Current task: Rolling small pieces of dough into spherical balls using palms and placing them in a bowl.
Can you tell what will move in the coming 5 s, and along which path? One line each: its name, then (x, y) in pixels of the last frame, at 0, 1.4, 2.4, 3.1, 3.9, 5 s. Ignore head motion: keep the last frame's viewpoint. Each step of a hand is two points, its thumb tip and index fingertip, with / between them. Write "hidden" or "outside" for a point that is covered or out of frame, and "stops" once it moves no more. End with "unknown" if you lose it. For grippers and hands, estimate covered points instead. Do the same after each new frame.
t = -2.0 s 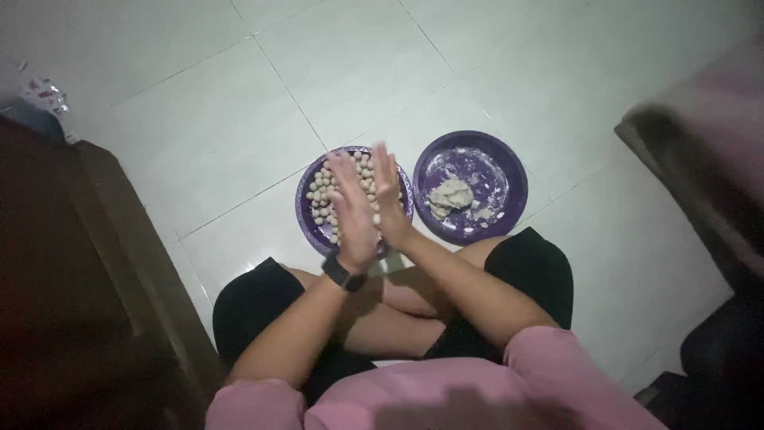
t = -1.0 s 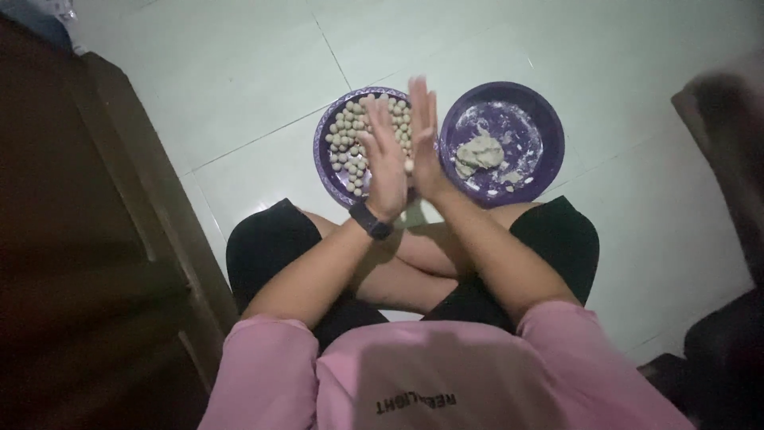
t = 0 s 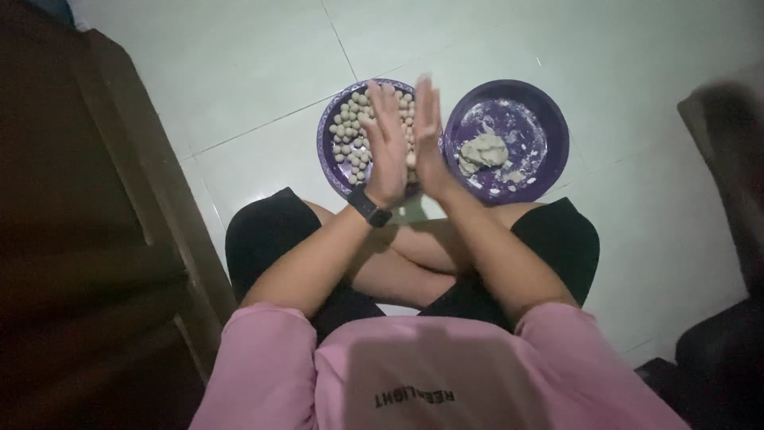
small dough ball: (411, 159) (415, 164) (409, 154) (397, 139) (387, 127) hidden
left hand: (364, 126)/(373, 85) (375, 129)/(388, 88) (397, 118)/(417, 101) (445, 153)/(432, 119) (364, 132)/(373, 130) (490, 150)/(489, 151)
right hand: (428, 134)/(420, 81) (436, 130)/(426, 76) (452, 118)/(433, 64) (441, 112)/(417, 112) (397, 110)/(383, 113) (512, 145)/(510, 148)

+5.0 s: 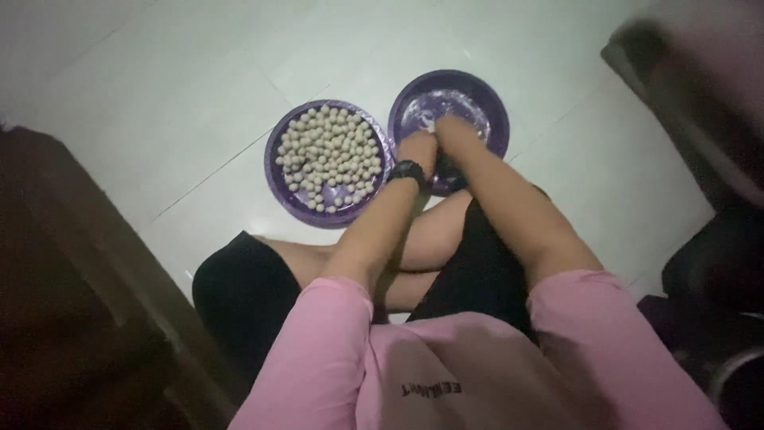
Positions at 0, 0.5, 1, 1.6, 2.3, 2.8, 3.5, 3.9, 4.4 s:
small piece of dough: hidden (426, 131) (426, 135) (429, 127) (310, 134) (307, 140) hidden hidden hidden
left hand: (426, 145)/(426, 146) (422, 144)/(422, 146) (423, 149)/(420, 145) (425, 129)/(427, 131) (302, 139)/(302, 130) (276, 116)/(261, 106) (256, 137)/(278, 113) (262, 146)/(277, 114) (287, 151)/(302, 118)
right hand: (444, 136)/(444, 139) (432, 139)/(438, 140) (434, 141)/(436, 139) (438, 125)/(438, 130) (302, 139)/(322, 115) (309, 149)/(309, 137) (324, 128)/(326, 96) (305, 133)/(305, 107) (330, 123)/(321, 99)

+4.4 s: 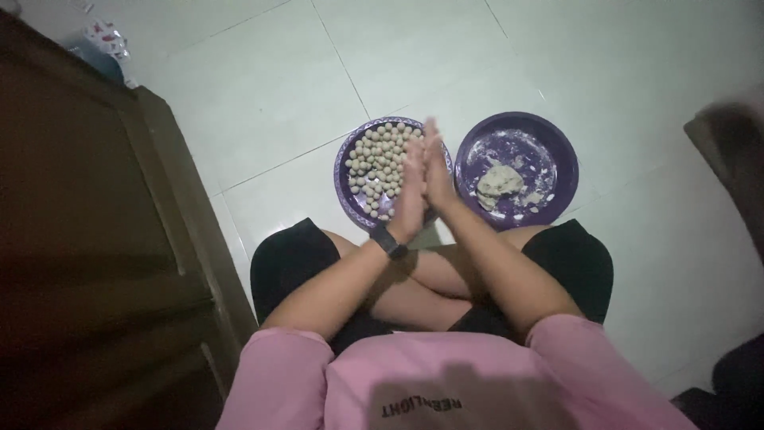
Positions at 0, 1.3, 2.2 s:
small piece of dough: hidden (407, 189) (426, 197)
left hand: (400, 155)/(414, 130) (380, 143)/(390, 121) (418, 159)/(404, 134)
right hand: (438, 139)/(428, 117) (413, 177)/(406, 133) (449, 145)/(449, 108)

